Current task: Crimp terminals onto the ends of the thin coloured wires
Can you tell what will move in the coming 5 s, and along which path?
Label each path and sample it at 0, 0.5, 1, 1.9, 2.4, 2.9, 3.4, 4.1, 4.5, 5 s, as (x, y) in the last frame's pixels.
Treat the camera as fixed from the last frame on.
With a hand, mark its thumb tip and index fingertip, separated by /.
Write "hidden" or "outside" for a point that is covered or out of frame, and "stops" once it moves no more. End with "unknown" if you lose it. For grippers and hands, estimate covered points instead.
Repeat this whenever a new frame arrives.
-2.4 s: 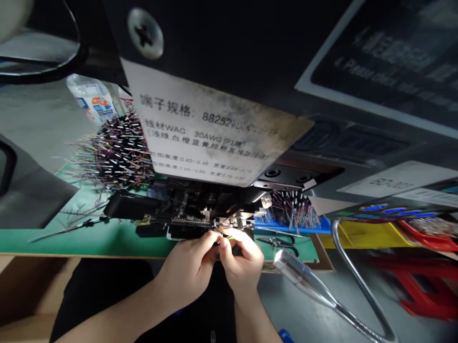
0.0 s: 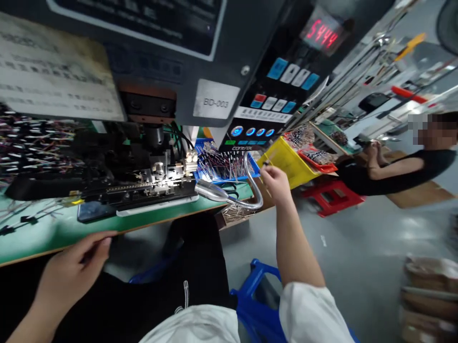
thin coloured wire harness with black sleeve: (14, 227) (14, 227) (14, 245) (117, 267) (131, 245) (150, 225) (159, 211) (155, 207) (156, 199) (154, 197)

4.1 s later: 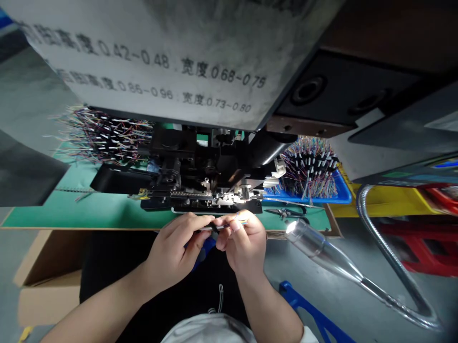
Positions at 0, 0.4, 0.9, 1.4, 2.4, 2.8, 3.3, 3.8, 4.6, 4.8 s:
thin coloured wire harness with black sleeve: (215, 229) (216, 216) (215, 213) (215, 215) (207, 246) (204, 247) (212, 238) (207, 271) (222, 216) (223, 215)
left hand: (204, 231)/(213, 222) (206, 222)/(213, 213) (204, 220)/(209, 206) (204, 225)/(211, 220) (203, 240)/(205, 247) (206, 246)/(220, 234) (214, 240)/(216, 236) (234, 262)/(224, 262) (222, 224)/(228, 220) (222, 223)/(230, 219)
right hand: (232, 217)/(228, 221) (228, 208)/(226, 208) (225, 205)/(223, 204) (226, 214)/(230, 207) (211, 238)/(212, 241) (210, 233)/(215, 228) (222, 232)/(223, 239) (217, 250)/(222, 253) (226, 210)/(227, 205) (226, 212)/(224, 205)

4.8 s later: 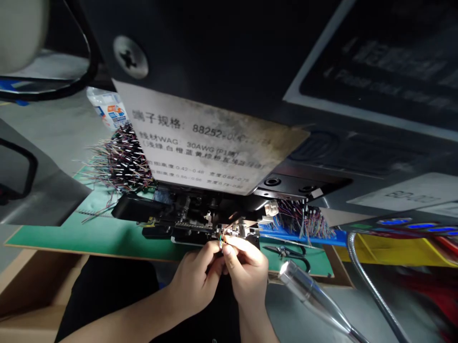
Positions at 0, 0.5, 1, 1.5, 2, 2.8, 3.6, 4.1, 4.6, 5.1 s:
left hand: (219, 258)/(227, 254) (218, 257)/(228, 250) (219, 258)/(228, 256) (220, 256)/(230, 250) (221, 259)/(231, 253) (220, 255)/(230, 251) (220, 260)/(225, 264) (220, 255)/(226, 258) stops
right hand: (224, 246)/(222, 239) (225, 245)/(223, 239) (228, 246)/(224, 240) (229, 244)/(225, 240) (230, 246)/(229, 254) (230, 243)/(224, 239) (228, 247)/(228, 250) (228, 241)/(224, 238) (227, 245)/(225, 244) (226, 245)/(223, 238)

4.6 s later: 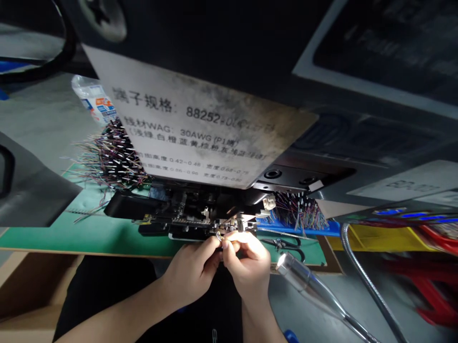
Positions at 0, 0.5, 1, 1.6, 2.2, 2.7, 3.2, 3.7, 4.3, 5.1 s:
right hand: (226, 239)/(223, 238) (224, 239)/(222, 233) (226, 240)/(225, 248) (225, 240)/(221, 233) (225, 237)/(223, 238) (227, 243)/(221, 235) (227, 239)/(227, 237) (226, 241)/(230, 249) (225, 241)/(223, 236) (225, 238)/(225, 248)

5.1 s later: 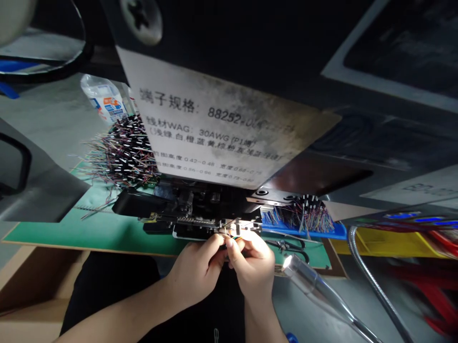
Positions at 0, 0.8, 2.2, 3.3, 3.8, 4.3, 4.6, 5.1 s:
thin coloured wire harness with black sleeve: (104, 206) (104, 206) (104, 206) (104, 206) (110, 202) (92, 238) (92, 218) (83, 237)
thin coloured wire harness with black sleeve: hidden hidden hidden hidden hidden (119, 211) (112, 200) (101, 211)
left hand: (220, 251)/(228, 251) (220, 250)/(229, 251) (220, 254)/(228, 254) (168, 280)/(175, 273) (105, 204)/(111, 198) (72, 242)/(66, 264) (79, 217)/(77, 232) (71, 247)/(77, 257)
right hand: (229, 238)/(229, 248) (231, 237)/(225, 233) (230, 245)/(229, 239) (322, 203)/(330, 215) unknown

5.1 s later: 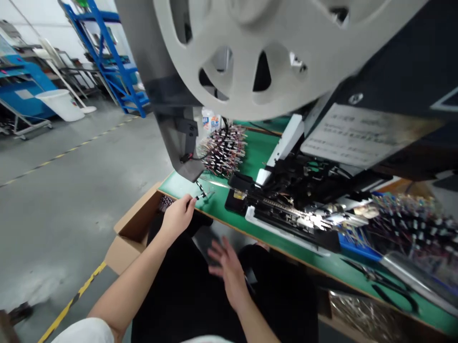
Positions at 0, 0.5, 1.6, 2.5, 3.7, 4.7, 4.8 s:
thin coloured wire harness with black sleeve: (197, 198) (209, 214) (258, 276) (286, 261) (311, 241) (300, 233) (300, 234)
left hand: (195, 200)/(194, 208) (201, 217)/(203, 219) (262, 270)/(260, 275) (289, 266)/(293, 267) (319, 247)/(315, 247) (301, 237)/(311, 236) (300, 238)/(310, 238)
right hand: (220, 253)/(218, 240) (232, 254)/(229, 244) (264, 273)/(264, 277) (295, 255)/(296, 262) (321, 231)/(319, 238) (309, 226)/(310, 225) (309, 226)/(312, 227)

